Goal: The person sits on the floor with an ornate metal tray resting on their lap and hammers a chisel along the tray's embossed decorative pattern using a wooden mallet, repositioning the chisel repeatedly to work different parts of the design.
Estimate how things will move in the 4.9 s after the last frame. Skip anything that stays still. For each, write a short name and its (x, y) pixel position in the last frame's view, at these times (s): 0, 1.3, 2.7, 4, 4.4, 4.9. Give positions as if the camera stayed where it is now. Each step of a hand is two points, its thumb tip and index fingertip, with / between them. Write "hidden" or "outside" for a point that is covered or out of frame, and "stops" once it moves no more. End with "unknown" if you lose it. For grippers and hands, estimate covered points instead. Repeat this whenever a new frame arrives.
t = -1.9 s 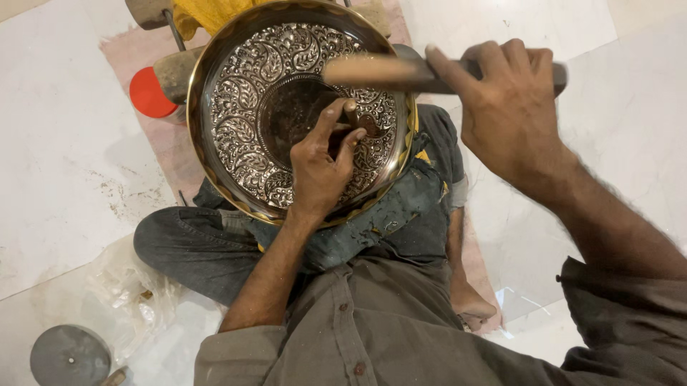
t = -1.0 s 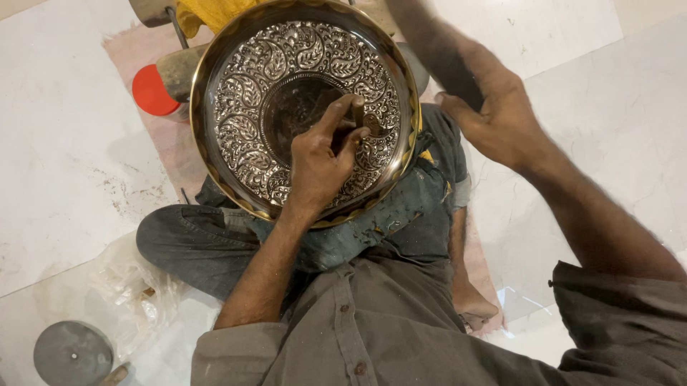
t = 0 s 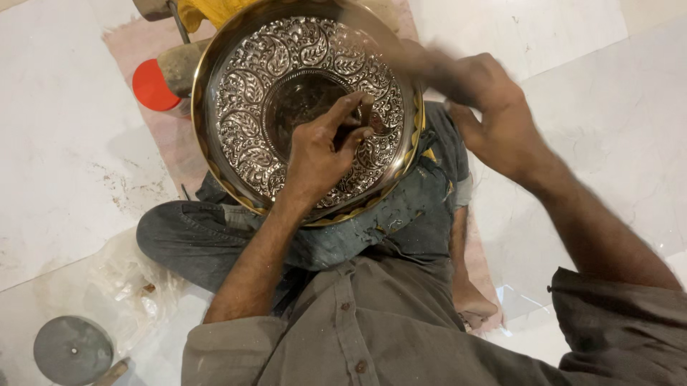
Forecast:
wooden mallet stick: (427, 66) (426, 98) (466, 178) (492, 183) (473, 201) (465, 196)
small metal chisel: (364, 112) (364, 120) (394, 147) (399, 153) stops
left hand: (365, 132)/(365, 94) (364, 138)/(366, 100) (377, 161)/(412, 140) (377, 160)/(412, 147) stops
right hand: (449, 105)/(433, 57) (453, 120)/(434, 76) (458, 207)/(477, 165) (455, 208)/(484, 174) (457, 212)/(482, 175) (456, 220)/(476, 179)

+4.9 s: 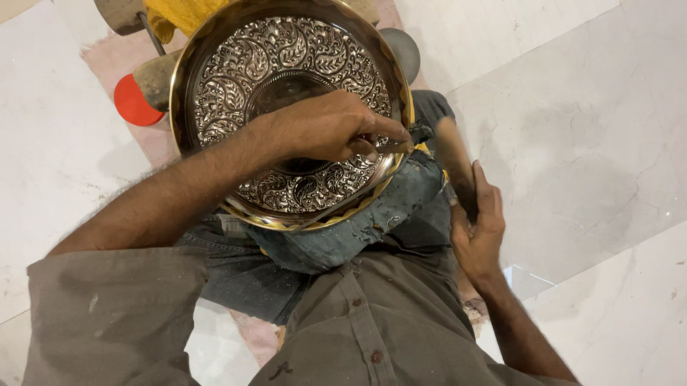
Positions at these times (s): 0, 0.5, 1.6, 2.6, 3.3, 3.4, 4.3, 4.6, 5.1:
wooden mallet stick: (464, 182) (480, 171) (455, 178) (453, 177) (442, 169) (446, 162) (402, 84) (400, 85) (420, 104)
small metal chisel: (395, 148) (390, 142) (391, 146) (392, 147) (338, 129) (332, 127) (335, 132) (337, 131) (342, 136)
left hand: (369, 154)/(408, 140) (370, 151)/(401, 131) (374, 155)/(407, 136) (371, 152)/(408, 134) (340, 154)/(338, 110) (339, 153)/(333, 114) (339, 150)/(332, 118) (340, 150)/(333, 115) (343, 150)/(336, 108)
right hand: (457, 206)/(474, 164) (453, 196)/(478, 155) (455, 201)/(481, 164) (452, 205)/(467, 166) (450, 199)/(458, 153) (452, 194)/(459, 148) (444, 118)/(422, 72) (439, 121)/(411, 76) (440, 121)/(413, 85)

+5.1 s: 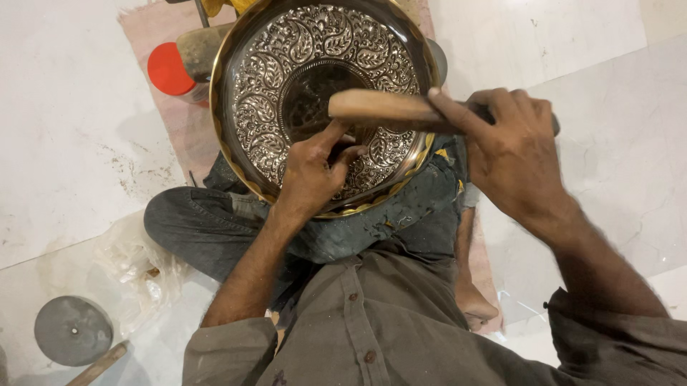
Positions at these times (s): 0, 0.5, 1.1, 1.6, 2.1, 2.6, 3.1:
wooden mallet stick: (440, 115) (432, 112) (427, 119) (442, 131) (419, 84) (404, 89) (402, 98)
left hand: (357, 150)/(357, 107) (363, 151)/(365, 113) (365, 152)/(372, 112) (360, 154)/(359, 118) (352, 149)/(345, 121) (350, 148)/(348, 114) (351, 146)/(352, 112)
right hand: (457, 135)/(437, 94) (457, 144)/(443, 95) (454, 150)/(445, 103) (467, 154)/(446, 111) (448, 123)/(424, 73) (441, 117)/(409, 73) (433, 119)/(404, 85)

